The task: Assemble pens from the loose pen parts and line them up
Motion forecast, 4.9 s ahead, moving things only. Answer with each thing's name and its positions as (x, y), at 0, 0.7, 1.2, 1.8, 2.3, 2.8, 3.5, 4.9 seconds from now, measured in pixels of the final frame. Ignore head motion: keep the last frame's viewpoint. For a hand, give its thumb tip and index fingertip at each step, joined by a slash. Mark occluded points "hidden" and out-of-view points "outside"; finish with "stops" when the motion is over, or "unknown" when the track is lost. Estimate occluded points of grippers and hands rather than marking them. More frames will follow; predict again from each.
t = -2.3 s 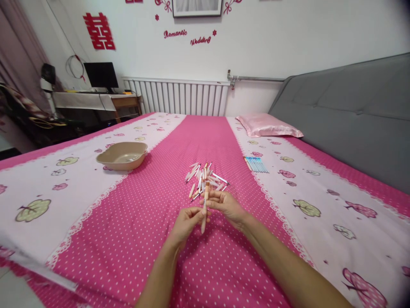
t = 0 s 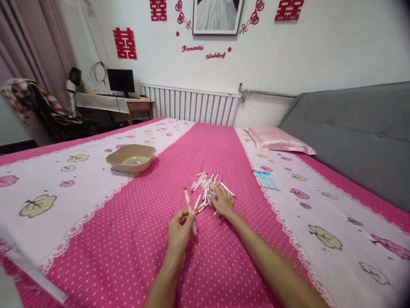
pink pen with orange band: (190, 210) (189, 208) (186, 207) (187, 208) (200, 211) (215, 219) (214, 220) (222, 210)
small brown pen topper: hidden hidden hidden (215, 178) (218, 203) (228, 205) (226, 205) (232, 189)
left hand: (197, 210)/(196, 215) (195, 208)/(195, 213) (192, 208)/(193, 211) (193, 209)/(193, 212) (204, 220)/(204, 222) (215, 227)/(214, 227) (211, 226)/(211, 225) (218, 229)/(217, 223)
right hand: (210, 195)/(213, 186) (215, 178)/(214, 177) (213, 181)/(212, 180) (213, 177)/(212, 180) (222, 196)/(220, 201) (236, 200)/(226, 203) (230, 205)/(223, 208) (223, 208)/(217, 208)

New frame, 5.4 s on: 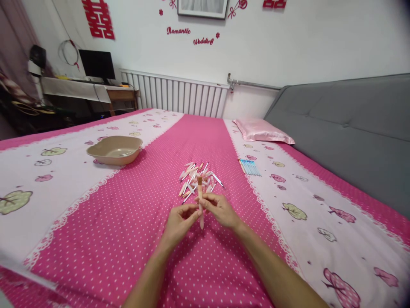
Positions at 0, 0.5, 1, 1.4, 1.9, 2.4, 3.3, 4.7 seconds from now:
pink pen with orange band: (201, 204) (185, 200) (184, 199) (182, 199) (183, 200) (183, 199) (234, 169) (240, 165)
small brown pen topper: (199, 180) (178, 178) (175, 179) (172, 179) (175, 178) (176, 178) (229, 153) (238, 158)
left hand: (203, 211)/(205, 211) (191, 203)/(189, 203) (189, 203)/(187, 204) (188, 201)/(184, 204) (189, 201)/(188, 201) (189, 201)/(187, 201) (162, 199)/(153, 189) (158, 201)/(151, 190)
right hand: (199, 200)/(197, 207) (192, 218)/(193, 211) (190, 222)/(194, 220) (189, 222)/(193, 221) (187, 221)/(190, 220) (188, 218)/(189, 220) (237, 177)/(234, 178) (243, 171)/(241, 171)

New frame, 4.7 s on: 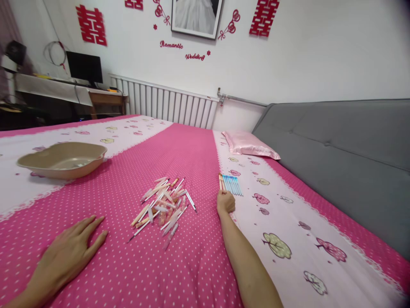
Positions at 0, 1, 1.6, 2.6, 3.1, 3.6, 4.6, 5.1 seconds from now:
pile of pink and white pen parts: (165, 205) (165, 205) (165, 205) (165, 205) (165, 205) (158, 213) (156, 215) (163, 215)
right hand: (223, 192)/(221, 192) (223, 191)/(222, 192) (223, 190)/(222, 193) (217, 190)/(219, 190) (188, 182)/(189, 180) (156, 187)/(162, 186) (164, 232)/(164, 216) (156, 268)/(164, 234)

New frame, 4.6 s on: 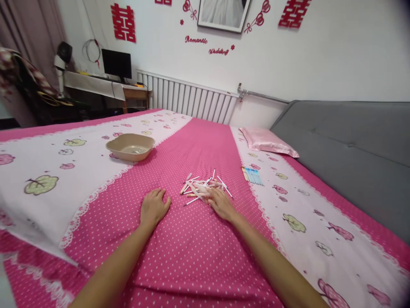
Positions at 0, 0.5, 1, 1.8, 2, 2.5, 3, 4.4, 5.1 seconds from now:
left hand: (169, 197)/(165, 190) (169, 197)/(165, 191) (169, 196)/(166, 191) (169, 196)/(166, 191) (169, 196)/(166, 191) (169, 197)/(166, 191) (169, 196)/(165, 191) (181, 192)/(174, 185) (205, 204)/(204, 188)
right hand: (209, 199)/(207, 189) (209, 219)/(209, 200) (209, 219)/(210, 199) (206, 209)/(209, 194) stops

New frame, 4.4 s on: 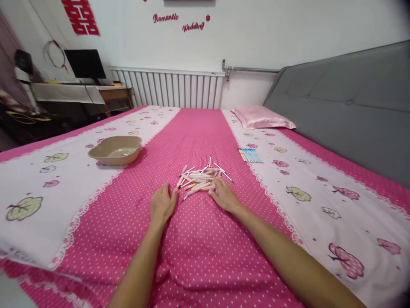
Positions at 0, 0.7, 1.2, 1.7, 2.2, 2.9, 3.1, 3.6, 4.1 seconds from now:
white pen refill: hidden hidden hidden hidden hidden (193, 194) (192, 193) (191, 194) (198, 186)
left hand: (175, 188)/(168, 182) (203, 195)/(199, 179) (195, 197)/(193, 186) (195, 198)/(194, 189) (197, 198)/(195, 189) (197, 198)/(194, 191) (191, 200)/(188, 199) (183, 196)/(183, 200) (191, 190)/(191, 193)
right hand: (211, 191)/(211, 179) (210, 191)/(212, 178) (210, 193)/(211, 178) (207, 193)/(200, 187) (207, 193)/(201, 189) (209, 188)/(204, 185) (209, 186)/(205, 182) (208, 186)/(205, 180) (203, 192)/(200, 185)

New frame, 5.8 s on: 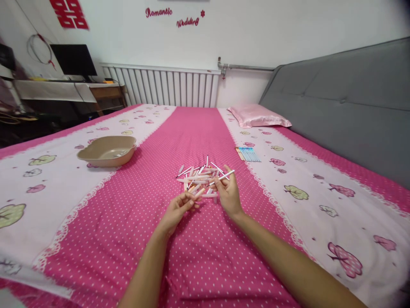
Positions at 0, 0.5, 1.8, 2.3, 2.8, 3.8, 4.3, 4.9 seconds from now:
white pen refill: (224, 176) (217, 180) (176, 189) (178, 191) (177, 191) (192, 193) (192, 191) (195, 192)
pale pink pen barrel: (197, 196) (197, 197) (176, 189) (179, 191) (177, 191) (192, 193) stops
peach pen end piece: hidden hidden hidden (191, 190) (190, 186) (211, 182) (209, 187) (213, 179)
left hand: (196, 201)/(195, 201) (197, 201)/(198, 196) (184, 200)/(186, 198) (188, 195)/(186, 196) (188, 191)/(187, 192) (194, 196)/(196, 197) stops
right hand: (216, 177)/(223, 165) (214, 179)/(218, 167) (202, 191)/(202, 176) (202, 193)/(202, 179) (203, 193)/(203, 179) (209, 182)/(208, 184) (207, 184)/(202, 181) (211, 180)/(210, 181)

